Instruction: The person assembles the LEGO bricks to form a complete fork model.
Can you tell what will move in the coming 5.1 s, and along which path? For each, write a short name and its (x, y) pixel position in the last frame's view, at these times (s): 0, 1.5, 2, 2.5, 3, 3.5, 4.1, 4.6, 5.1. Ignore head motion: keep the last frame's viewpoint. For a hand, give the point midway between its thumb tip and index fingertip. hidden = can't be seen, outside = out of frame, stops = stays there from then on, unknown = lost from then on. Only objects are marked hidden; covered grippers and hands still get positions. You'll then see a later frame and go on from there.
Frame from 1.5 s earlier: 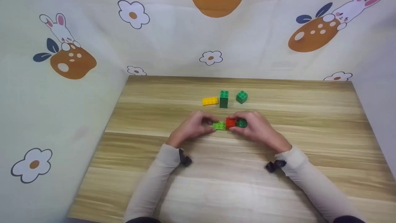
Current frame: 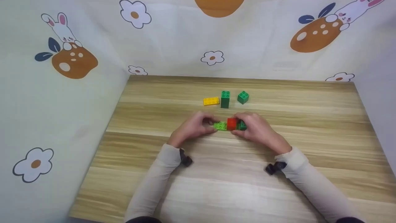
small green square LEGO brick: (243, 97) (243, 97) (243, 97) (243, 97) (242, 101) (240, 102) (236, 107) (231, 111) (226, 115)
right hand: (229, 128) (243, 99) (241, 99) (242, 97) (242, 102) (240, 105) (236, 109) (231, 114) (226, 118)

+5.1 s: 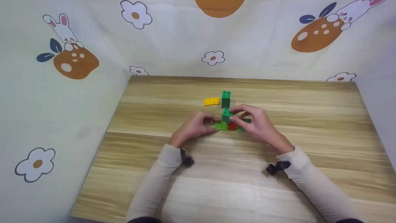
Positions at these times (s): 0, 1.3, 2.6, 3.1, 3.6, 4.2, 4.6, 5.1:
small green square LEGO brick: (227, 115) (219, 121) stops
right hand: (227, 118) (219, 126) stops

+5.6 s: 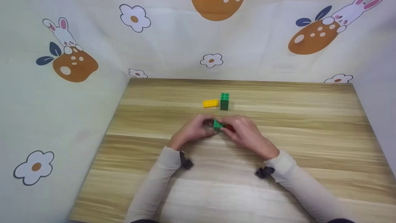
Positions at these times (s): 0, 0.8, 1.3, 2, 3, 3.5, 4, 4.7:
flat yellow LEGO plate: (210, 103) (210, 103) (210, 103) (210, 103) (211, 104) (209, 105) (209, 110) (224, 122)
left hand: (216, 131) (214, 131) (214, 131) (215, 129) (204, 108) (202, 111) (202, 115) (212, 126)
right hand: (217, 127) (220, 124) (244, 132) stops

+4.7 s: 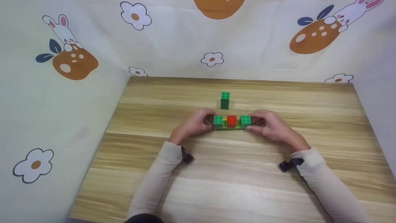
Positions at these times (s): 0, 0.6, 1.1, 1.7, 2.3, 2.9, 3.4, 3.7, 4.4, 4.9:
flat yellow LEGO plate: (224, 121) (230, 127) stops
left hand: (212, 125) (222, 125) (214, 123) (213, 127) (213, 126) (214, 125) (207, 115) (214, 103) (223, 99) (222, 100)

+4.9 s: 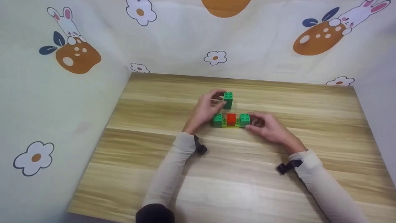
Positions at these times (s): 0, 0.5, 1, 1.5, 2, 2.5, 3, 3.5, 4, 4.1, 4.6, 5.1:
lime green LEGO plates joined by a red brick: (231, 121) (231, 120) (236, 114) (243, 105) (246, 101) (245, 101) (244, 104) (243, 105) stops
small green square LEGO brick: (244, 120) (245, 118) (250, 112) (258, 104) (261, 100) (261, 100) (259, 103) stops
small green square LEGO brick: (218, 120) (218, 120) (222, 114) (229, 104) (231, 99) (231, 99) (229, 101) (228, 102) stops
flat yellow LEGO plate: (231, 127) (231, 127) (236, 120) (242, 112) (244, 108) (244, 108) (242, 110) (242, 112) stops
tall green LEGO column: (228, 100) (226, 101) (227, 102) (228, 112) (238, 115) stops
left hand: (223, 99) (222, 99) (222, 102) (222, 107) (233, 114) (226, 106) (223, 107) (222, 108) stops
right hand: (243, 125) (244, 123) (250, 117) (257, 109) (259, 107) (259, 106) (258, 109) (257, 111) stops

